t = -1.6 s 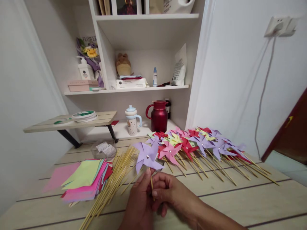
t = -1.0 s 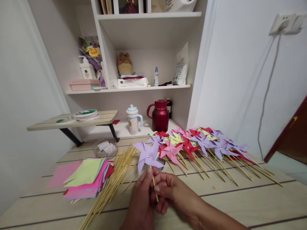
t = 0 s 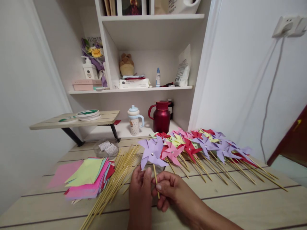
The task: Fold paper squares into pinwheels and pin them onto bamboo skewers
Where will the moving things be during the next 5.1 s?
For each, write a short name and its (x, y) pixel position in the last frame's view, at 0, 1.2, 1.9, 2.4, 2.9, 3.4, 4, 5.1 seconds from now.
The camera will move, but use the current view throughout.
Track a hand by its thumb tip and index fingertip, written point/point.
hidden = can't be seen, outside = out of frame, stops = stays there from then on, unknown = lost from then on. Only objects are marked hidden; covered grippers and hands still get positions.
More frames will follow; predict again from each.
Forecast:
purple paper pinwheel on a skewer: (152, 156) (154, 154) (146, 163) (153, 154) (151, 155) (151, 156) (151, 155) (147, 152)
left hand: (152, 167)/(147, 167) (135, 159)/(139, 164) (133, 158)/(131, 161) (141, 160)/(141, 163) (152, 166)/(150, 170) (150, 166)/(150, 171) (156, 168)/(154, 172) (157, 169)/(150, 184)
right hand: (155, 186)/(157, 186) (156, 184)/(157, 182) (152, 196)/(153, 194) (155, 185)/(157, 183) (155, 188)/(156, 187) (155, 187)/(156, 186) (155, 185)/(156, 184) (159, 174)/(157, 183)

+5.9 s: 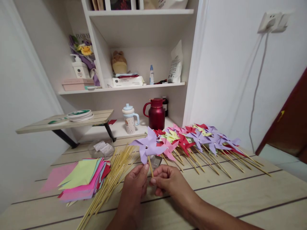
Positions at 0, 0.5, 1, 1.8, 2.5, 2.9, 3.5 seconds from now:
purple paper pinwheel on a skewer: (147, 149) (151, 146) (148, 149) (147, 149) (162, 132) (197, 133) (188, 140)
left hand: (151, 163)/(148, 178) (150, 165)/(149, 166) (146, 162)/(144, 163) unknown
right hand: (149, 179)/(154, 178) (150, 176)/(155, 175) (150, 181)/(153, 178) (149, 179)/(154, 177) (167, 155)/(172, 158) (207, 156)/(211, 159) (200, 165)/(203, 169)

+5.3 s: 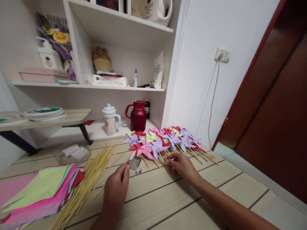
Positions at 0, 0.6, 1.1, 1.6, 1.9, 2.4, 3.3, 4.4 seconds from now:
left hand: (128, 167)/(131, 169) (104, 163)/(108, 160) (130, 173)/(132, 179) (122, 170)/(125, 163) (122, 174)/(129, 168) (123, 174)/(129, 167) (125, 177)/(129, 169) (42, 172)/(54, 163)

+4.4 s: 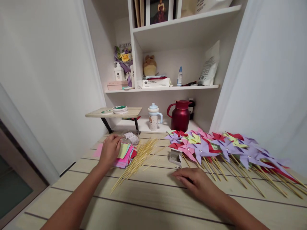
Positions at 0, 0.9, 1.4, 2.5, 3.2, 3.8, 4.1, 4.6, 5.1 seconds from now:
yellow paper square with diagonal slits: (123, 150) (122, 147) (123, 147) (186, 160) (192, 161) (190, 158) (191, 157) (182, 164) (185, 170)
left hand: (120, 141)/(124, 139) (126, 146)/(123, 142) (126, 146)/(123, 142) (174, 151)/(176, 151) (189, 168)/(187, 163) (178, 159)/(178, 167) (173, 156)/(175, 165) (163, 148)/(183, 154) (176, 159)/(183, 159)
right hand: (179, 178)/(172, 178) (178, 180)/(173, 185) (181, 185)/(174, 187) (195, 157)/(195, 139) (194, 157)/(191, 152) (195, 154)/(192, 153) (198, 152)/(196, 151) (192, 165)/(188, 166) (192, 165)/(190, 171)

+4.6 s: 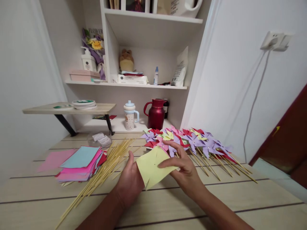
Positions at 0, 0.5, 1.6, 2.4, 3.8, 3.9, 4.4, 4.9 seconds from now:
yellow paper square with diagonal slits: (154, 166) (158, 172) (149, 157) (153, 159) (159, 167) (159, 168) (146, 156) (147, 156)
left hand: (136, 150)/(157, 153) (150, 161)/(157, 159) (143, 155)/(150, 153) (150, 158)/(155, 157) (154, 163)/(164, 158) (156, 165)/(162, 157) (142, 152)/(149, 146) (144, 153)/(152, 147)
right hand: (166, 165)/(161, 167) (166, 165)/(163, 173) (162, 171)/(165, 143) (164, 162)/(158, 159) (166, 159)/(162, 146) (166, 160)/(162, 147) (171, 162)/(172, 144) (159, 172)/(152, 169)

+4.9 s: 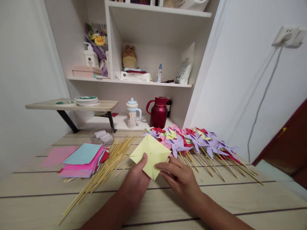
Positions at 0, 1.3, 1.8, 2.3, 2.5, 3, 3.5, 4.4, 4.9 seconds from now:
yellow paper square with diagonal slits: (151, 154) (155, 158) (155, 157) (169, 172) (168, 169) (168, 169) (170, 169) (167, 165) (168, 164)
left hand: (148, 152)/(156, 145) (162, 165)/(171, 165) (161, 162)/(167, 160) (170, 177)/(176, 188) (169, 175)/(172, 184) (168, 171)/(168, 186) (166, 167)/(170, 182) (168, 168)/(174, 174) (166, 167)/(174, 171)
right hand: (163, 171)/(156, 168) (163, 164)/(166, 172) (163, 165)/(167, 173) (173, 160)/(171, 143) (168, 169)/(168, 164) (169, 163)/(172, 165) (169, 158)/(168, 160) (169, 157)/(168, 159) (172, 156)/(170, 157)

